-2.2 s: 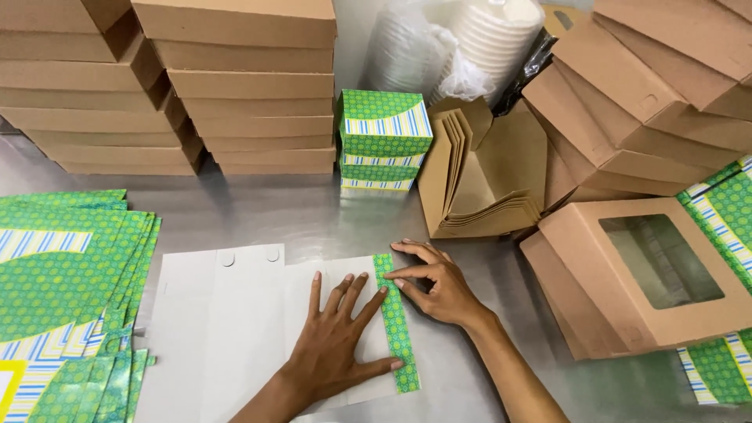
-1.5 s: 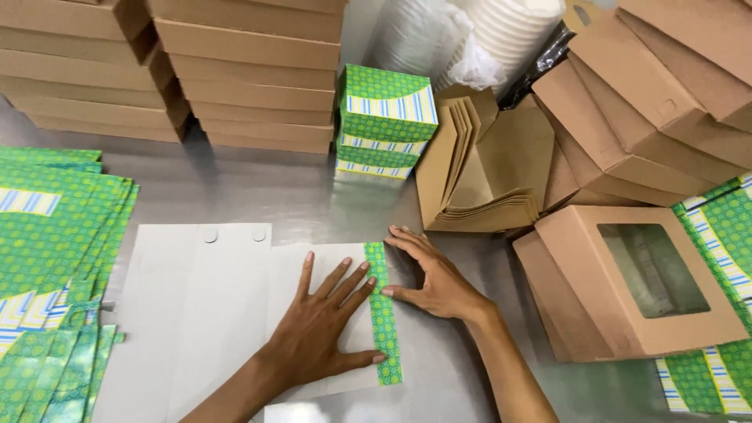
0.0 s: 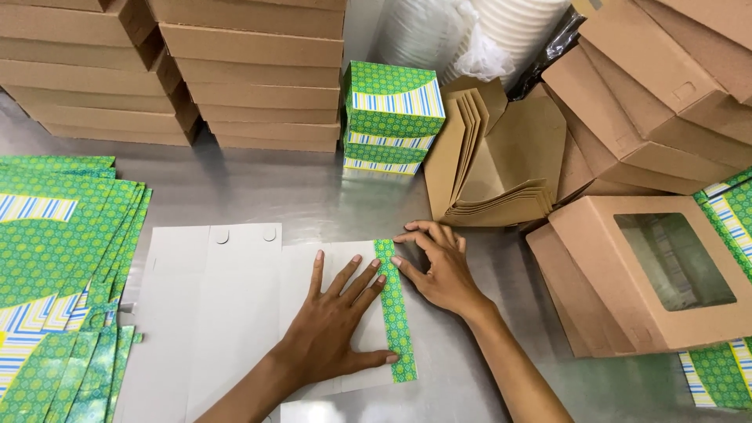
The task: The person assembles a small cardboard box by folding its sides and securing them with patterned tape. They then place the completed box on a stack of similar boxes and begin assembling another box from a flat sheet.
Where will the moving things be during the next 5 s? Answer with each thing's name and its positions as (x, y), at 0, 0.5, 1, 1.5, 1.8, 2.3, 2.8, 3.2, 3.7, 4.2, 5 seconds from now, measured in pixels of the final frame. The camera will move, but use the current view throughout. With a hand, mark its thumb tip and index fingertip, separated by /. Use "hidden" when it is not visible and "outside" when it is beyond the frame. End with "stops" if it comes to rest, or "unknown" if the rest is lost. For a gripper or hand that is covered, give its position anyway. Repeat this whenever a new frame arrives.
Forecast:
flat green patterned box sheet with white back: (266, 315) (266, 313) (266, 315) (266, 318) (265, 321) (292, 316) (306, 316) (301, 295) (286, 250) (287, 326) (288, 321)
left hand: (400, 360)/(386, 277) (401, 359)/(387, 278) (400, 359)/(388, 278) (403, 359)/(376, 262) (386, 343)/(359, 254) outside/(325, 281) outside/(255, 368) (224, 380)/(226, 364) (196, 196)/(185, 173) (260, 213)/(250, 215) (389, 359)/(377, 287)
right hand: (395, 261)/(394, 244) (400, 308)/(394, 243) (403, 354)/(394, 238) (394, 271)/(386, 244) (409, 299)/(385, 305) (434, 264)/(433, 265) (440, 258)/(444, 249) (442, 252)/(442, 240) (452, 255)/(460, 259) (439, 302)/(437, 316) (431, 304)/(440, 310)

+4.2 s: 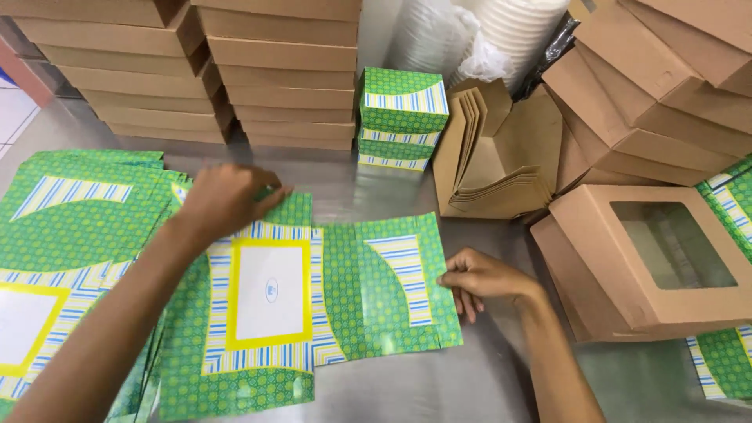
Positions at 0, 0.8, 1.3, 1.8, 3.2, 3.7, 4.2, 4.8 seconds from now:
left hand: (283, 195)/(275, 198) (395, 334)/(384, 264) (386, 346)/(393, 275) (387, 351)/(412, 308) (390, 347)/(408, 303) stops
right hand: (443, 283)/(441, 297) (434, 284)/(444, 290) (415, 272)/(415, 266) (416, 249)/(424, 233) (416, 310)/(416, 233) (412, 259)/(420, 233) (414, 264)/(423, 228) (416, 324)/(422, 230)

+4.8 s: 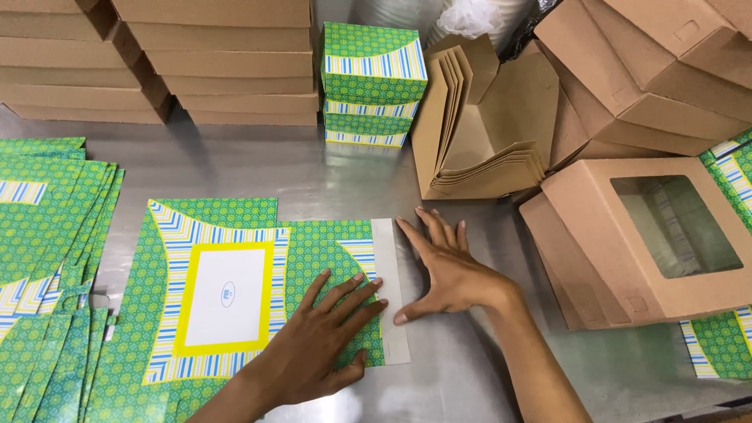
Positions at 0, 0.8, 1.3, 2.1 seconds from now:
left hand: (368, 357)/(386, 305) (367, 357)/(386, 305) (366, 356)/(384, 307) (288, 286)/(310, 253)
right hand: (396, 326)/(399, 218) (391, 281)/(395, 224) (391, 252)/(403, 216) (390, 269)/(409, 273)

